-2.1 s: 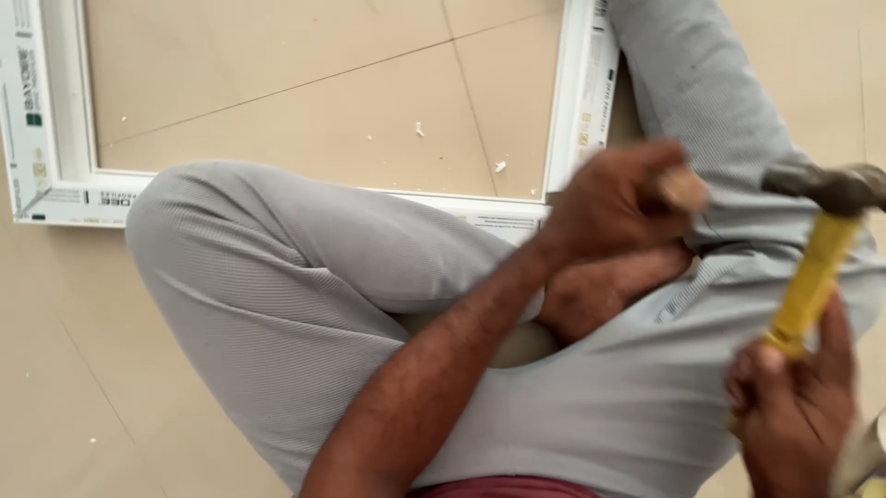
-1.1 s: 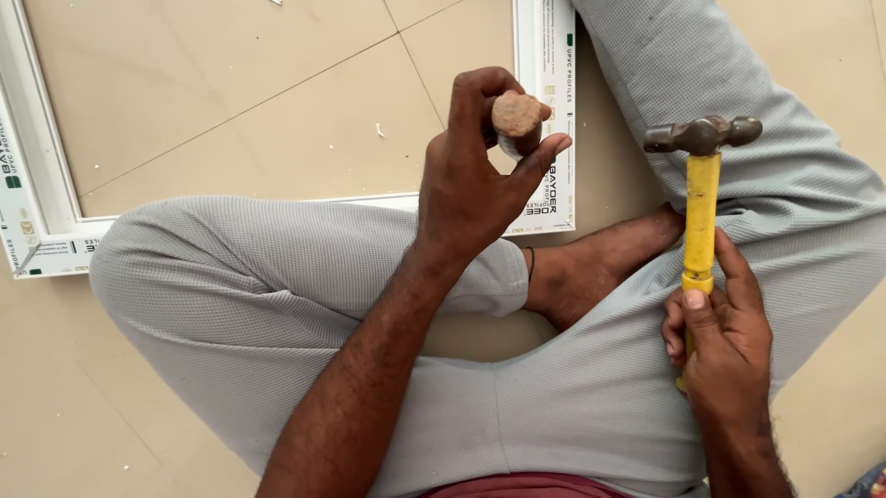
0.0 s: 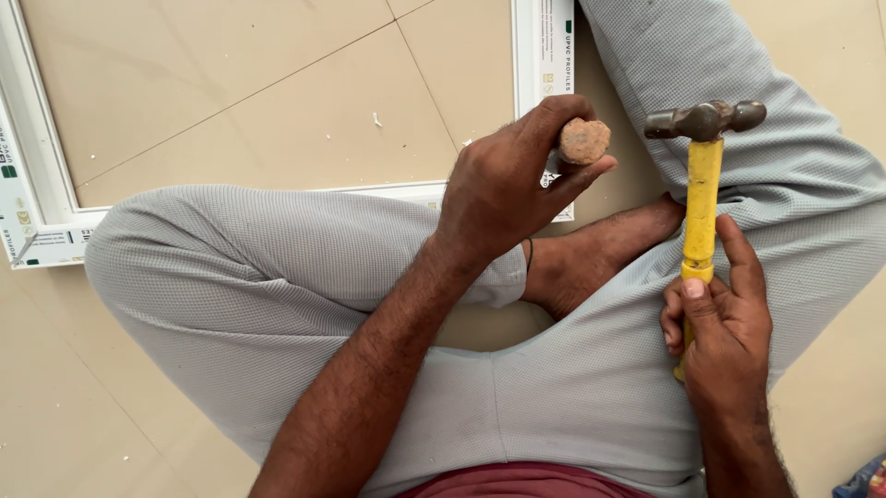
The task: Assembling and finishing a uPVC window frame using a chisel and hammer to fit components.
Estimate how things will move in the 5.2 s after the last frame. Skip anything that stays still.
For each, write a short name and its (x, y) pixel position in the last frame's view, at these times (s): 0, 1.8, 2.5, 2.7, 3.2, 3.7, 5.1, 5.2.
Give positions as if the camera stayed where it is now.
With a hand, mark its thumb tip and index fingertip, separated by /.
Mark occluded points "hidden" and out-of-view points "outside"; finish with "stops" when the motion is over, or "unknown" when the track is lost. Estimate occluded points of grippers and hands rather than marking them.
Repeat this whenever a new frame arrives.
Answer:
wooden-handled chisel: (576, 148) (636, 167) (628, 164) (615, 172) (634, 176) (452, 157) (441, 156) (442, 155)
yellow-handled ball-peen hammer: (702, 212) (862, 406) outside (838, 284) (771, 219) (756, 187) (716, 183) (715, 182)
left hand: (612, 164)/(585, 114) (689, 208)/(685, 147) (670, 206)/(656, 150) (665, 214)/(642, 179) (706, 198)/(659, 171) (482, 116)/(471, 139) (452, 115)/(443, 134) (456, 115)/(448, 133)
right hand: (690, 279)/(721, 220) (885, 342)/outside (743, 339)/(780, 278) (785, 354)/(848, 293) (721, 284)/(766, 224) (727, 253)/(753, 199) (700, 250)/(720, 196) (700, 250)/(720, 196)

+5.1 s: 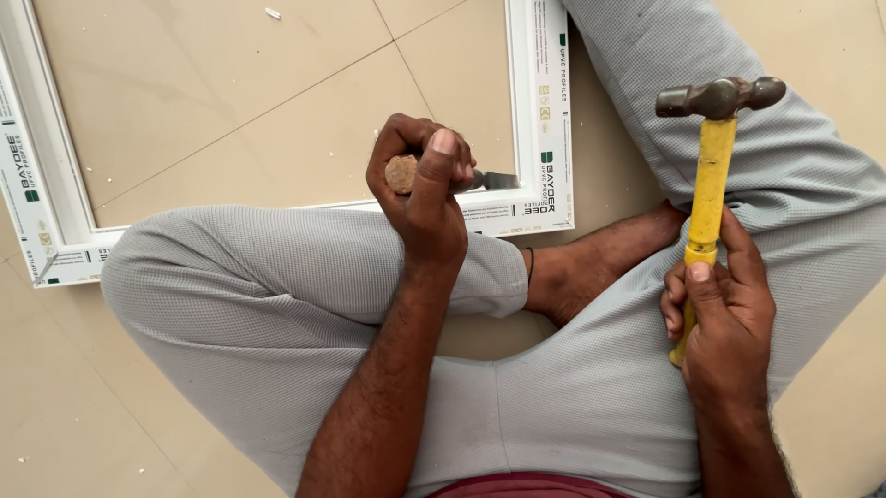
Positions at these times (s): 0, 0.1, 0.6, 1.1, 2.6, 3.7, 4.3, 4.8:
wooden-handled chisel: (436, 177) (437, 176) (469, 191) (441, 168) (554, 126) (567, 242) (577, 225) (610, 133)
yellow-handled ball-peen hammer: (710, 194) (709, 192) (708, 189) (703, 190) (747, 218) (751, 213) (790, 245) (835, 281)
left hand: (445, 138)/(438, 156) (449, 138)/(443, 155) (516, 167)/(500, 184) (475, 130)/(462, 147) (623, 148)/(594, 122) (631, 255)/(597, 264) (641, 234)/(618, 234) (644, 139)/(631, 120)
right hand: (697, 260)/(716, 206) (696, 261)/(715, 206) (694, 259)/(711, 205) (690, 259)/(708, 205) (721, 299)/(762, 228) (717, 314)/(732, 263) unknown

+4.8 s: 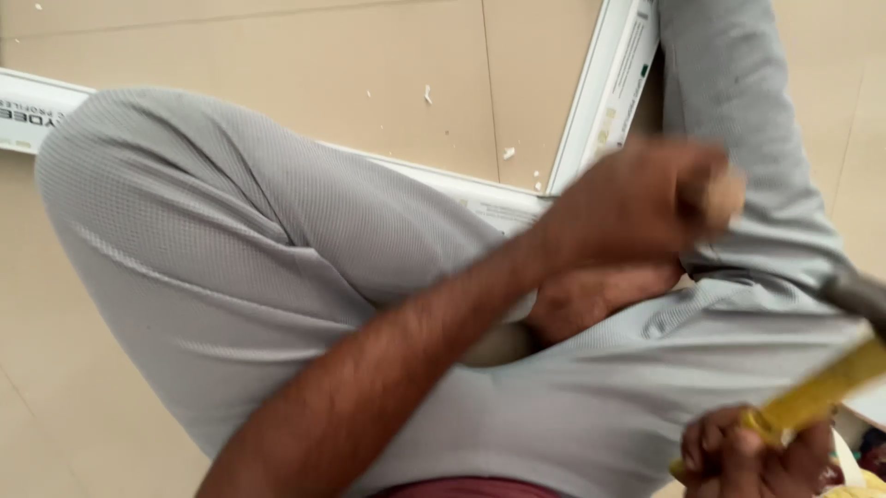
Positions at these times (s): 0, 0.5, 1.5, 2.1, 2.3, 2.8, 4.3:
wooden-handled chisel: (689, 198) (682, 35) (736, 186) (702, 229) (699, 226) (690, 146) (621, 212)
yellow-handled ball-peen hammer: (820, 391) (752, 339) (748, 336) (862, 401) (827, 364) (712, 298) (737, 265)
left hand: (726, 218)/(714, 192) (752, 50)/(680, 63) (760, 229)/(776, 156) (730, 263)/(714, 220) (716, 261)/(706, 224) (736, 193)/(721, 148) (657, 246)/(671, 206)
right hand: (753, 429)/(788, 386) (708, 390)/(741, 345) (713, 386)/(738, 342) (773, 431)/(849, 387) (767, 431)/(847, 391) (690, 357)/(724, 309) (727, 363)/(785, 298)

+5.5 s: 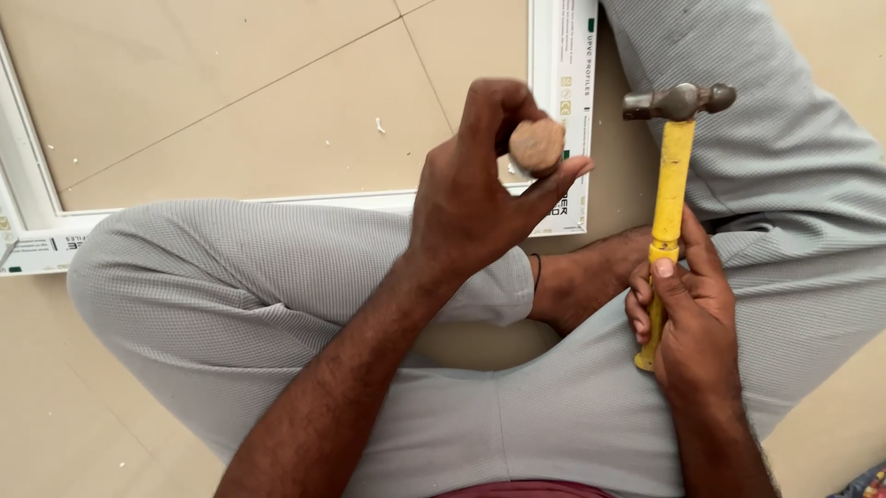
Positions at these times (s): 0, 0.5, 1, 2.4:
wooden-handled chisel: (532, 149) (519, 166) (510, 161) (544, 123)
yellow-handled ball-peen hammer: (670, 201) (673, 202) (671, 201) (646, 248)
left hand: (585, 165)/(529, 109) (572, 182)/(522, 124) (564, 179)/(523, 127) (607, 153)/(577, 67)
right hand: (660, 260)/(672, 204) (659, 261)/(676, 204) (660, 262)/(678, 205) (647, 282)/(643, 229)

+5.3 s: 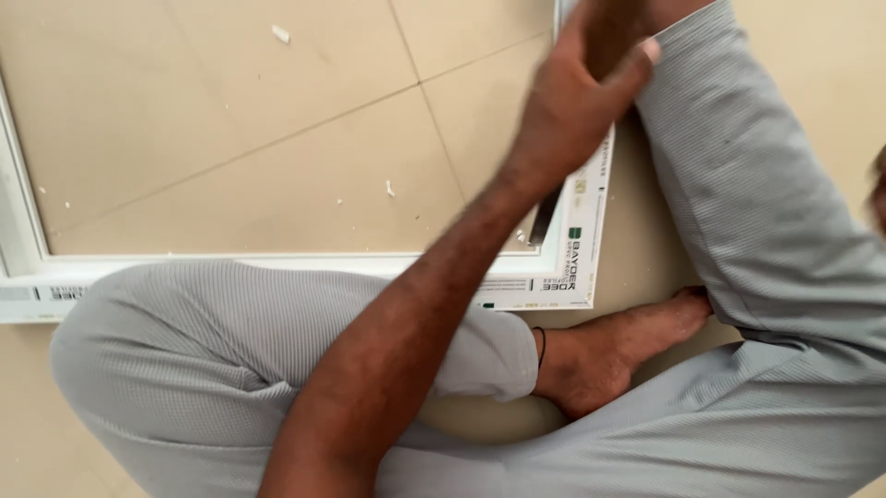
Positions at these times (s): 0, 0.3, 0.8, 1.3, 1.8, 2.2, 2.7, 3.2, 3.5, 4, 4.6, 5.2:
wooden-handled chisel: (592, 76) (611, 25) (679, 266) (690, 371) (675, 304) (672, 304) (672, 300) (453, 268) (649, 294) (617, 342) (591, 327) (722, 246)
yellow-handled ball-peen hammer: hidden (660, 296) (645, 292) (624, 286) stops
left hand: (655, 54)/(622, 3) (671, 63)/(632, 0) (703, 288)/(688, 254) (780, 432)/(741, 376) (821, 379)/(779, 342) (814, 382)/(780, 343) (815, 376)/(768, 337) (411, 258)/(435, 263) (727, 331)/(703, 302) (752, 432)/(704, 409) (705, 417)/(676, 406) (401, 118)/(415, 109)
right hand: outside/(855, 283) (795, 247)/(715, 242) outside (647, 227)/(656, 200) (598, 268)/(604, 250) (597, 267)/(602, 248) (593, 262)/(600, 249) (494, 255)/(498, 249) (574, 270)/(572, 260) (563, 296)/(579, 280) (554, 278)/(563, 267) (624, 225)/(609, 216)

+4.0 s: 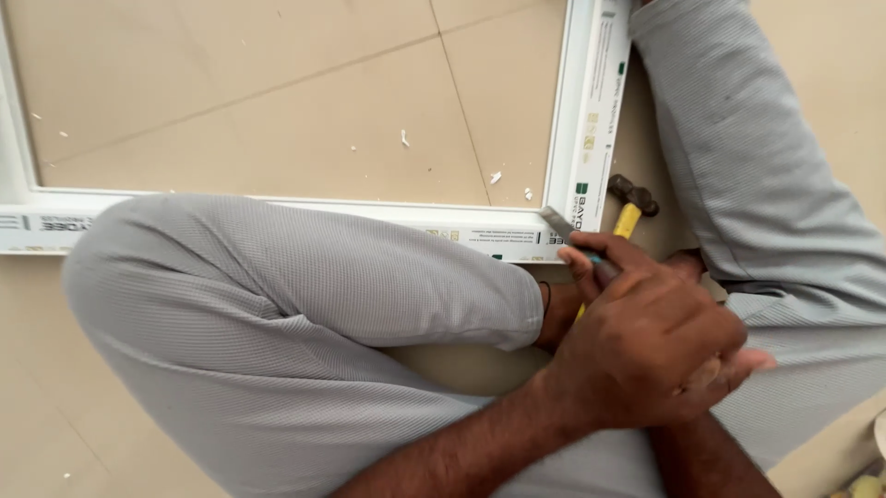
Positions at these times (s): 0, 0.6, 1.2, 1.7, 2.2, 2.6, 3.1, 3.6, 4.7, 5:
wooden-handled chisel: (623, 293) (595, 282) (720, 205) (665, 248) (657, 266) (664, 251) (459, 199) (666, 267) (592, 285) (690, 150)
left hand: (759, 362)/(713, 345) (710, 356)/(682, 348) (428, 50)/(439, 46) (465, 31)/(469, 47) (361, 7)/(378, 16) (514, 99)/(511, 101) (480, 174)/(471, 202) (740, 313)/(757, 277) (708, 344)/(665, 333) (693, 178)/(656, 69)
right hand: (567, 255)/(581, 241) (556, 239)/(564, 229) (628, 185)/(613, 177) (586, 216)/(577, 205) (591, 202)/(582, 185) (591, 222)/(584, 207) (490, 205)/(520, 217) (598, 244)/(578, 221) (553, 251)/(552, 227) (625, 164)/(603, 145)

